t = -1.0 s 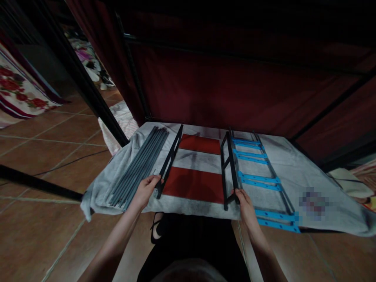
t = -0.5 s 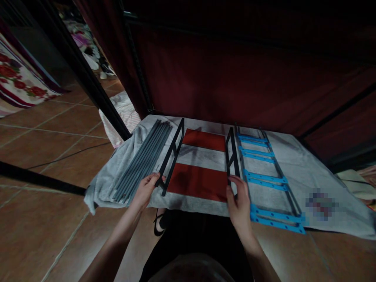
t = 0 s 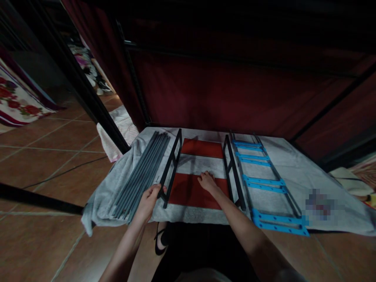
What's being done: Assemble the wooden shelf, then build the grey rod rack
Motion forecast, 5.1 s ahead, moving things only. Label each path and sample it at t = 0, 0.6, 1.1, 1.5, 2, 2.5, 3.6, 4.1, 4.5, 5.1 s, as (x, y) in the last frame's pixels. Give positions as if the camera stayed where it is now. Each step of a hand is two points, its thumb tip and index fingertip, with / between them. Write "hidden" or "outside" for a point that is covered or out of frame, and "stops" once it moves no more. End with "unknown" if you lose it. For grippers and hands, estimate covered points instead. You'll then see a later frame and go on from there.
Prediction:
black metal side frame: (172, 164) (172, 165) (175, 163) (176, 162) (177, 162) hidden (168, 167) (167, 169) (167, 169) (163, 172)
reddish-brown wooden board: (197, 191) (201, 196) (200, 195) (200, 194) (198, 199) (197, 202) (201, 205) (200, 206) (199, 206) (195, 207)
left hand: (161, 184)/(164, 189) (160, 185)/(164, 183) (164, 183)/(167, 181) (168, 182)/(167, 181) (168, 182)/(172, 183) unknown
right hand: (199, 178)/(201, 177) (203, 184)/(201, 182) (206, 188)/(200, 181) (219, 190)/(214, 183) (222, 198)/(219, 197) (220, 203)/(216, 199) (176, 198)/(160, 192) stops

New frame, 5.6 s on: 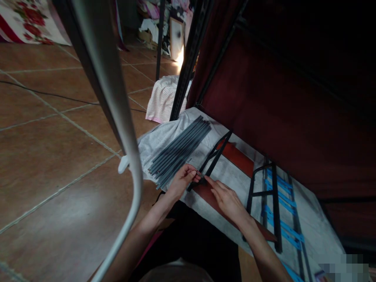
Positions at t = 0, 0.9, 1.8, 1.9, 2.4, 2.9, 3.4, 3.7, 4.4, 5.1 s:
left hand: (199, 172)/(196, 172) (199, 172)/(198, 172) (204, 175)/(202, 175) (205, 175)/(202, 176) (204, 175)/(205, 175) (207, 179)/(207, 173) (206, 185)/(205, 171) (206, 185)/(205, 170) (203, 183)/(206, 171) (205, 176)/(205, 175)

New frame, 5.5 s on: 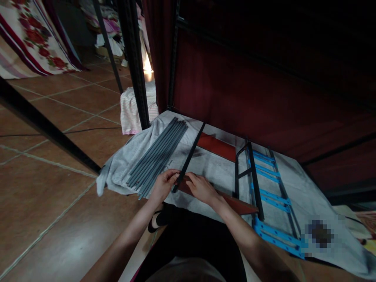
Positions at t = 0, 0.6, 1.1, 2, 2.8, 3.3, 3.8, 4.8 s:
right hand: (188, 182)/(183, 177) (191, 183)/(191, 182) stops

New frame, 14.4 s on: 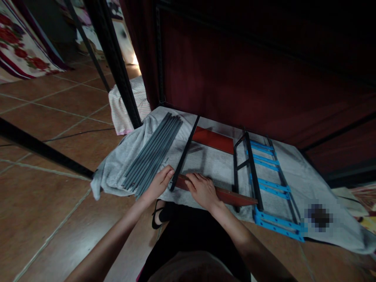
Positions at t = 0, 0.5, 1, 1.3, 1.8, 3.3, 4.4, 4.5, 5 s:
left hand: (174, 172)/(172, 178) (176, 169)/(174, 175) (175, 171)/(174, 176) (174, 172)/(172, 179) (173, 172)/(172, 178) (169, 185)/(174, 185) stops
right hand: (187, 182)/(185, 179) (187, 182)/(185, 179) (187, 182)/(185, 180) (187, 182)/(185, 180) (187, 182)/(185, 179) (179, 181)/(169, 179) stops

